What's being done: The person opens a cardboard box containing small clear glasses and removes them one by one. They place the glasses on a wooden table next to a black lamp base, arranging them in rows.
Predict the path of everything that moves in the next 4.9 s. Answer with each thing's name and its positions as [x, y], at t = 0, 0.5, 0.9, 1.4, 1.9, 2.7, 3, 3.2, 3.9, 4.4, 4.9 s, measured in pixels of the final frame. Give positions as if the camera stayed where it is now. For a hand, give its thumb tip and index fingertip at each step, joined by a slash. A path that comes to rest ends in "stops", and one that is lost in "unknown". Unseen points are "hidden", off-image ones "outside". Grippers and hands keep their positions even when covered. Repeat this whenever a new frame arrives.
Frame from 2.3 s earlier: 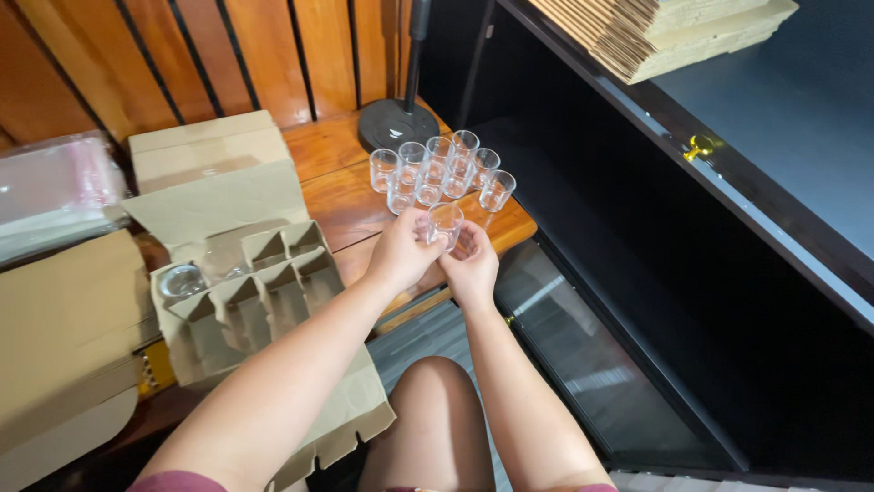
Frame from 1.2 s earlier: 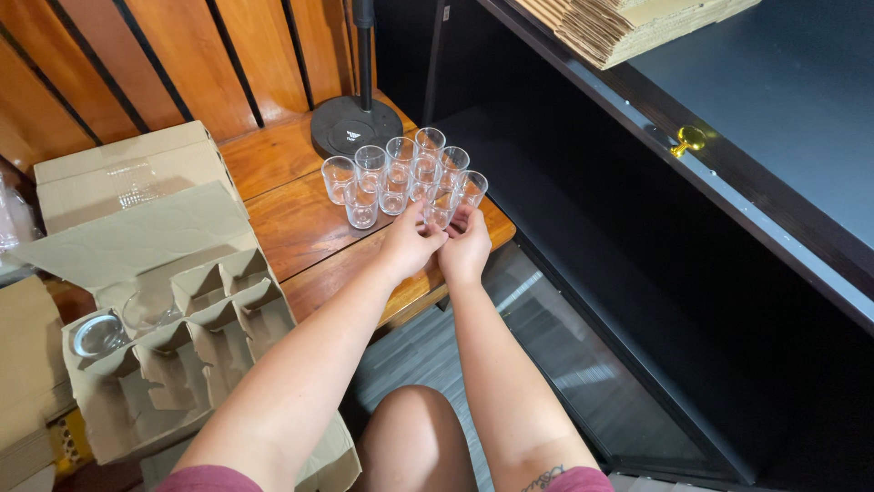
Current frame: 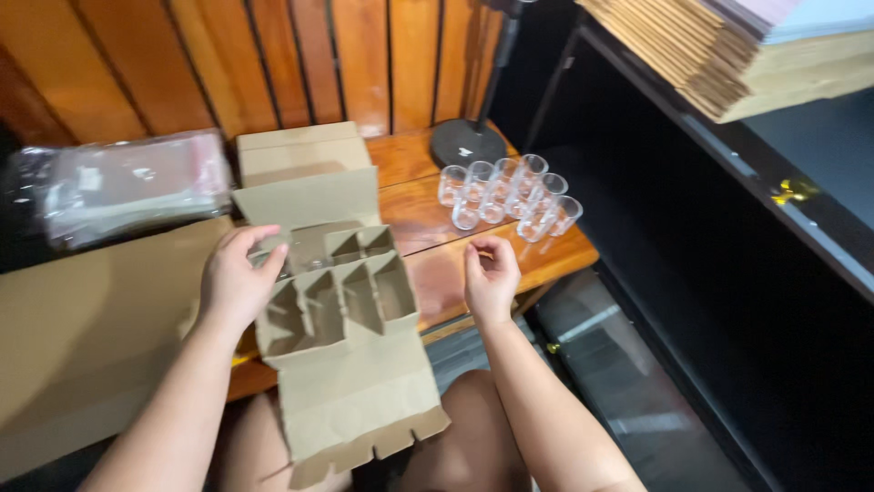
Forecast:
small clear glass: [309, 253] [309, 253] [308, 255] [309, 253] [309, 257] [304, 236] [326, 218] [359, 221] [490, 242] [507, 229] [512, 226]
left hand: [282, 249]/[277, 229] [295, 268]/[287, 241] [304, 268]/[296, 241] [302, 269]/[293, 241] [298, 274]/[291, 243] [301, 256]/[293, 224] [330, 239]/[310, 201] [364, 241]/[343, 202] [492, 258]/[477, 229] [518, 245]/[501, 221] [515, 243]/[497, 219]
right hand: [471, 245]/[476, 243] [339, 254]/[332, 236] [332, 261]/[316, 234] [329, 263]/[320, 233] [325, 271]/[314, 236] [311, 259]/[318, 224] [327, 246]/[336, 205] [353, 247]/[369, 202] [476, 258]/[506, 229] [499, 239]/[526, 224] [502, 234]/[527, 227]

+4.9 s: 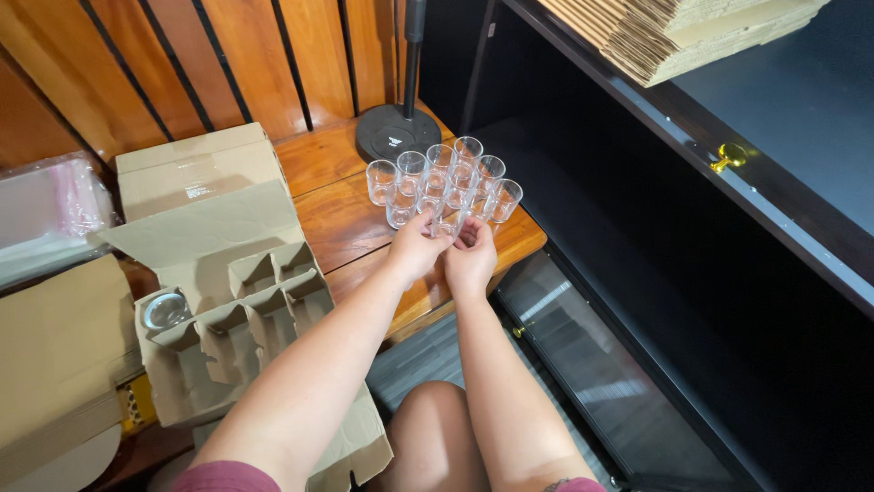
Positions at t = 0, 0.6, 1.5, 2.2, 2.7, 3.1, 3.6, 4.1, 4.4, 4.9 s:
small clear glass: [165, 312] [165, 312] [165, 312] [165, 313] [178, 308] [177, 309] [168, 310] [148, 279] [216, 281] [369, 264]
left hand: [454, 238]/[433, 212] [453, 245]/[446, 231] [113, 308]/[99, 292] [145, 332]/[142, 307] [173, 331]/[161, 300] [168, 337]/[158, 303] [155, 336]/[147, 305] [136, 307]/[125, 294] [209, 295]/[233, 295] [380, 281]/[359, 260]
right hand: [436, 231]/[464, 219] [432, 232]/[460, 221] [377, 235]/[378, 231] [188, 311]/[168, 297] [192, 318]/[181, 292] [181, 328]/[183, 298] [169, 333]/[171, 297] [141, 311]/[151, 262] [205, 311]/[225, 240] [369, 295]/[393, 262]

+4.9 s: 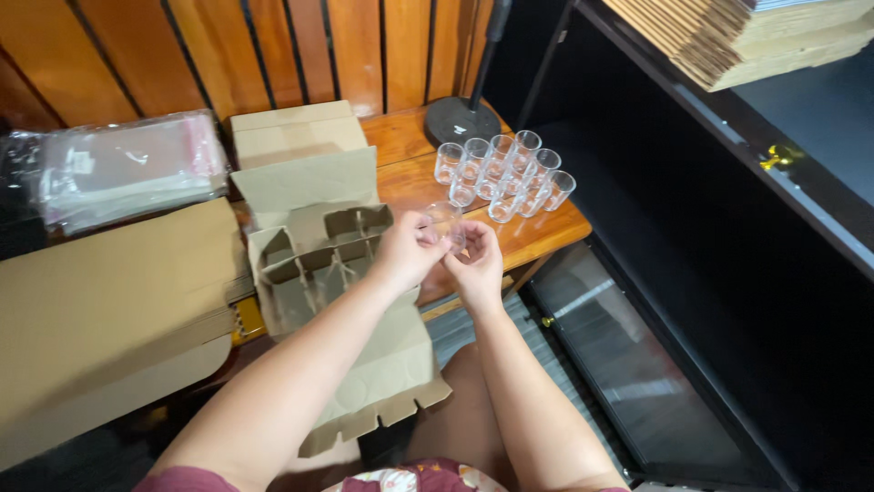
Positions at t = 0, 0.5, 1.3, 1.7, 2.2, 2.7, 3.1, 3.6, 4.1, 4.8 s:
small clear glass: [441, 225] [478, 210] stops
cardboard box with dividers: [325, 271] [325, 271] [325, 271] [325, 271] [325, 271] [338, 277] [346, 286] [350, 280] stops
left hand: [449, 242]/[430, 223] [485, 233]/[467, 211] [484, 229]/[466, 206] [491, 261]/[473, 232] [322, 471]/[309, 422] [307, 432]/[298, 421] [283, 378]/[275, 340] [305, 312]/[293, 304] [302, 295]/[285, 290] [280, 237]/[290, 233]
right hand: [440, 251]/[463, 225] [469, 227]/[488, 210] [467, 222]/[492, 211] [488, 223]/[501, 224] [427, 430]/[423, 368] [430, 383]/[433, 366] [416, 367]/[419, 319] [391, 296]/[397, 276] [399, 269]/[418, 257] [361, 363]/[359, 360]

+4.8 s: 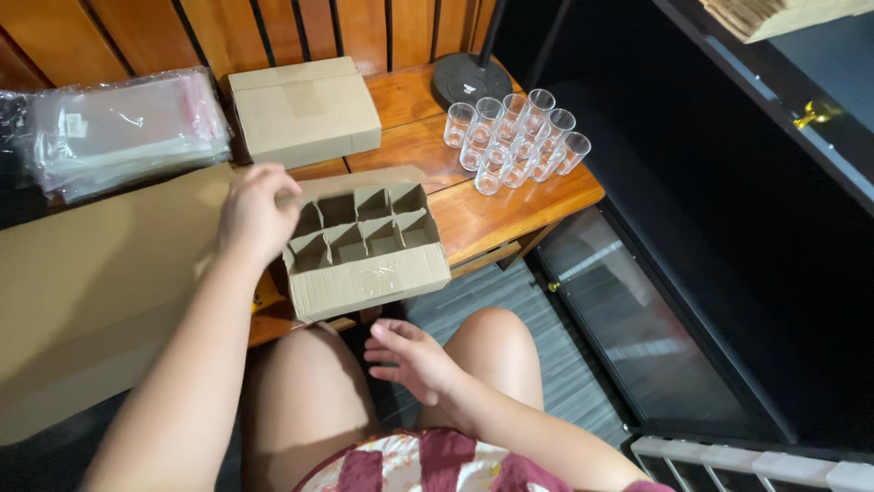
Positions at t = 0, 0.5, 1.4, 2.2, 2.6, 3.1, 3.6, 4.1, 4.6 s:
cardboard box with dividers: [363, 246] [371, 246] [408, 259] [536, 237] [629, 175] [637, 90] [607, 70] [594, 88] [593, 89]
left hand: [288, 201]/[298, 198] [335, 265]/[309, 242] [371, 294]/[329, 255] [482, 273]/[460, 236] [574, 187]/[557, 153] [592, 93]/[577, 68] [568, 69]/[558, 48] [561, 88]/[549, 66] [546, 76]/[552, 69]
right hand: [377, 329]/[373, 326] [371, 305]/[371, 310] [446, 328]/[457, 312] [556, 329]/[570, 306] [642, 259]/[647, 244] [649, 146]/[666, 141] [626, 123]/[629, 112] [603, 132]/[598, 124] [600, 125]/[602, 107]

